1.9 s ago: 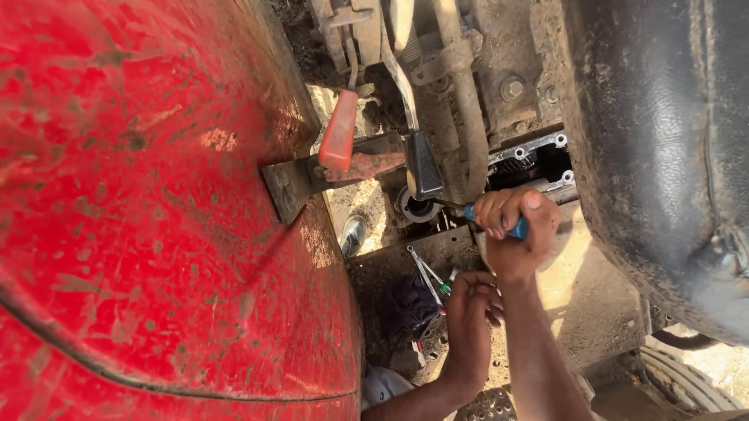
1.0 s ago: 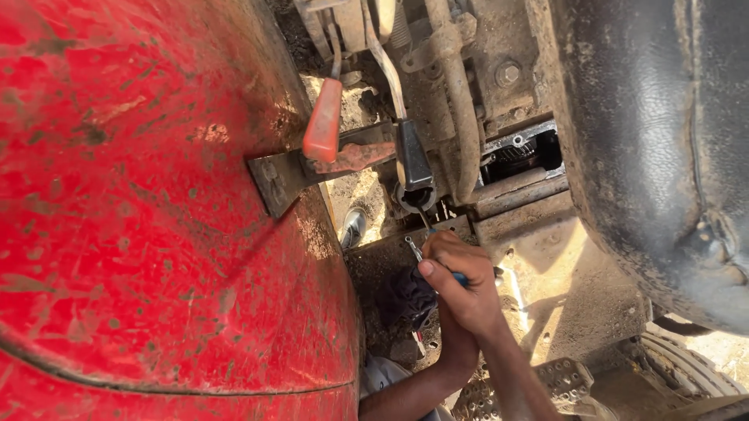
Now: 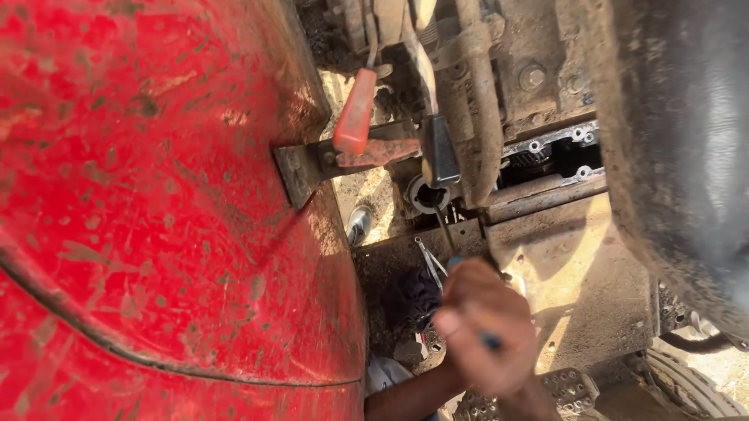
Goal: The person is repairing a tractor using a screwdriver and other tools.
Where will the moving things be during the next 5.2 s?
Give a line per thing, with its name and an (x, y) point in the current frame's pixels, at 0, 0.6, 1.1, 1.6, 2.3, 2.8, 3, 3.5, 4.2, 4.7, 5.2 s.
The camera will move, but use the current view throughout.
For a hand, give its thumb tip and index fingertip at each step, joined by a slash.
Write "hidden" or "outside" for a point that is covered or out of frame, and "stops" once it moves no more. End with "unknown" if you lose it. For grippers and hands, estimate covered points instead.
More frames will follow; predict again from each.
long screwdriver with blue handle: (456, 264) (392, 274) (413, 277) (427, 255) (563, 317) (481, 324) (432, 325) (386, 275) (447, 232) (419, 244) (483, 244)
left hand: (473, 278)/(482, 258) (479, 285)/(488, 281) (473, 284)/(486, 279) (473, 281)/(484, 276) (477, 285)/(492, 284) (472, 295)/(454, 256) (471, 296)/(447, 260) (467, 306)/(450, 284) (468, 304)/(471, 281) (464, 305)/(468, 286) (461, 302)/(469, 290)
right hand: (448, 317)/(465, 340) (340, 330)/(377, 347) (383, 335)/(410, 352) (410, 296)/(430, 316) outside outside (391, 403)/(413, 415) (336, 305)/(362, 332) (446, 235)/(452, 271) (398, 259)/(409, 271) (499, 257)/(491, 281)

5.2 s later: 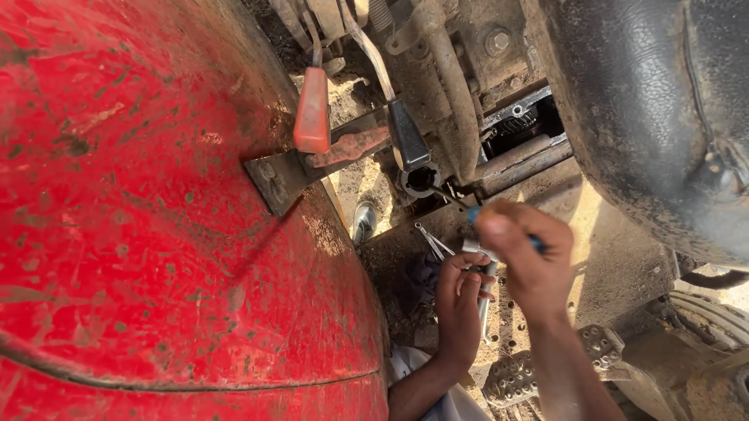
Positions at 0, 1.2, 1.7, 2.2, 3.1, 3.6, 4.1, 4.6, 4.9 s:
long screwdriver with blue handle: (475, 215) (461, 232) (478, 254) (442, 183) (513, 256) (469, 266) (488, 249) (503, 250) (528, 230)
left hand: (474, 273)/(481, 262) (477, 280)/(484, 266) (471, 292)/(479, 291) (478, 288)/(488, 283) (453, 289)/(446, 274) (451, 286)/(443, 267) (450, 286)/(446, 265) (454, 287)/(450, 263) (460, 283)/(455, 262)
right hand: (489, 224)/(490, 247) (457, 247)/(441, 246) (475, 254)/(461, 255) (452, 177)/(438, 171) (510, 227)/(520, 221) (480, 242)/(480, 246) (491, 223)/(498, 226) (525, 211)/(539, 218) (539, 206)/(556, 199)

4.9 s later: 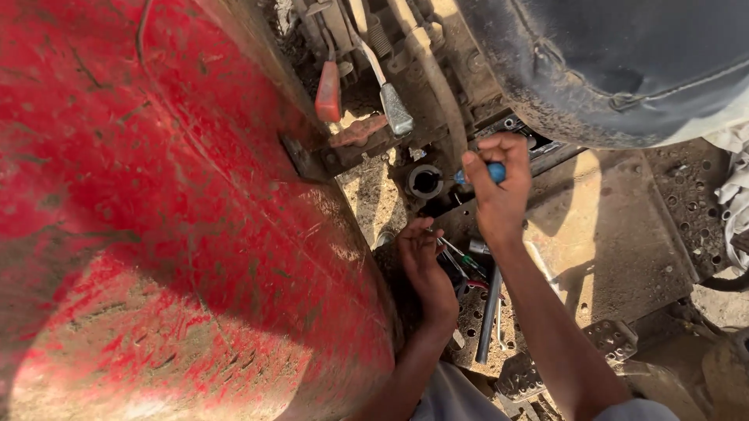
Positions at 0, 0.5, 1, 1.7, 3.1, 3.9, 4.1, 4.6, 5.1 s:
long screwdriver with blue handle: (465, 177) (459, 160) (423, 123) (410, 110) (412, 145) (482, 201) (471, 196) (461, 199) (449, 217)
left hand: (421, 240)/(417, 223) (430, 224)/(432, 212) (434, 218)/(437, 206) (440, 219)/(443, 206) (435, 228)/(444, 223) (459, 243)/(466, 242) (454, 241)/(459, 237) (453, 239)/(459, 235) (451, 237)/(455, 232)
right hand: (471, 154)/(483, 148) (490, 159)/(497, 148) (432, 102)/(429, 99) (399, 100)/(394, 98) (406, 141)/(406, 127) (571, 199)/(569, 188) (535, 179)/(525, 182) (517, 185)/(506, 189) (501, 211)/(488, 219)

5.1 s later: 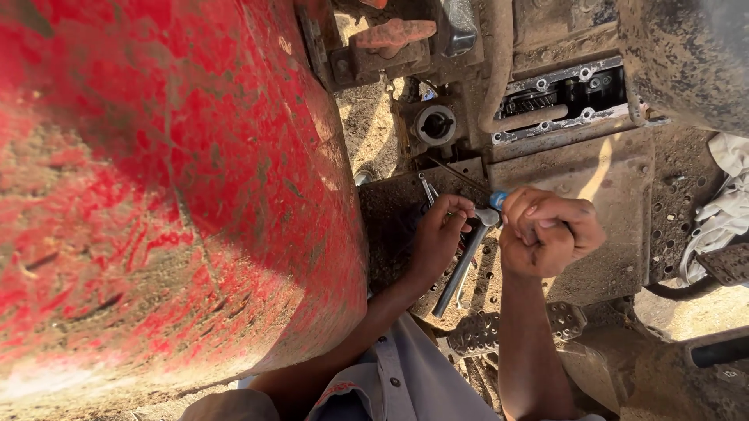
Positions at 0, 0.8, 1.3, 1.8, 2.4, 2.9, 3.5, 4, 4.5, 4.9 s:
long screwdriver with blue handle: (489, 195) (475, 200) (477, 193) (451, 205) (455, 199) (452, 201) (487, 186) (493, 184) (499, 186) (494, 180)
left hand: (464, 212)/(470, 208) (461, 208)/(469, 205) (455, 192)/(477, 196) (464, 220)/(476, 226) (464, 195)/(472, 204) (447, 195)/(458, 211) (469, 178)/(485, 196) stops
right hand: (549, 210)/(535, 213) (507, 217)/(493, 224) (505, 213)/(489, 219) (441, 239)/(427, 241) (467, 233)/(452, 235) (484, 239)/(466, 250) (555, 200)/(539, 205) (553, 191)/(537, 196) (553, 200)/(538, 204) (537, 200)/(520, 206)

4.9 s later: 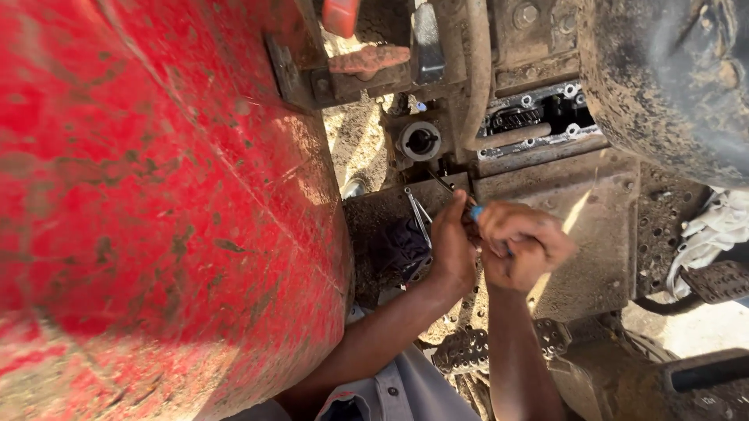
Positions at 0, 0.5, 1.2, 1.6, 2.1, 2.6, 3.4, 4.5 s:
long screwdriver with blue handle: (472, 207) (469, 208) (472, 208) (475, 210) (471, 210) (473, 205) (466, 174) (511, 190)
left hand: (457, 198)/(470, 214) (452, 198)/(465, 215) (461, 197)/(476, 216) (460, 198)/(474, 216) (454, 198)/(469, 215) (455, 193)/(468, 211) (467, 201)/(482, 207) (471, 195)/(485, 205)
right hand: (515, 227)/(498, 233) (509, 225)/(492, 232) (522, 222)/(508, 226) (517, 225)/(501, 232) (523, 227)/(508, 238) (529, 215)/(513, 223) (511, 165)/(495, 172) (569, 210)/(570, 220)

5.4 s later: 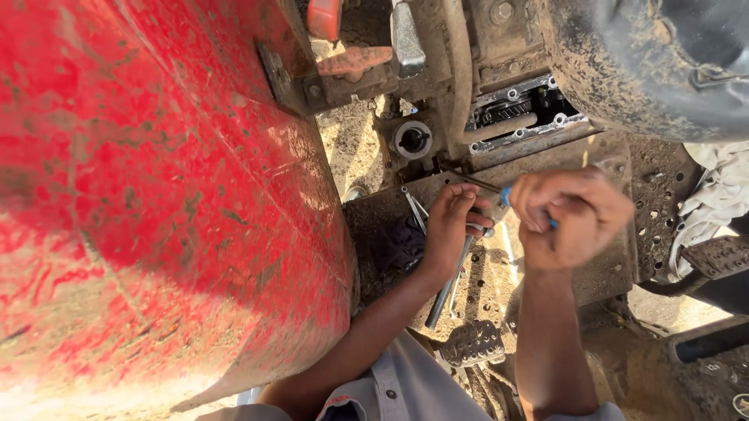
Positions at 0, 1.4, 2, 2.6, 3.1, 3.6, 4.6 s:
long screwdriver with blue handle: (501, 193) (521, 236) (466, 127) (466, 103) (475, 140) (557, 311) (534, 294)
dark navy cloth: (398, 243) (398, 243) (398, 243) (398, 243) (398, 243) (398, 243) (443, 288)
left hand: (470, 192)/(477, 189) (460, 193)/(467, 192) (461, 186)/(469, 192) (465, 188)/(475, 188) (465, 190)/(471, 190) (448, 198)/(470, 199) (427, 279)/(430, 264)
right hand: (558, 194)/(539, 199) (598, 316)/(581, 328) (487, 117)/(462, 127) (500, 65)/(479, 76) (543, 136)/(518, 148) outside (421, 227)/(427, 206)

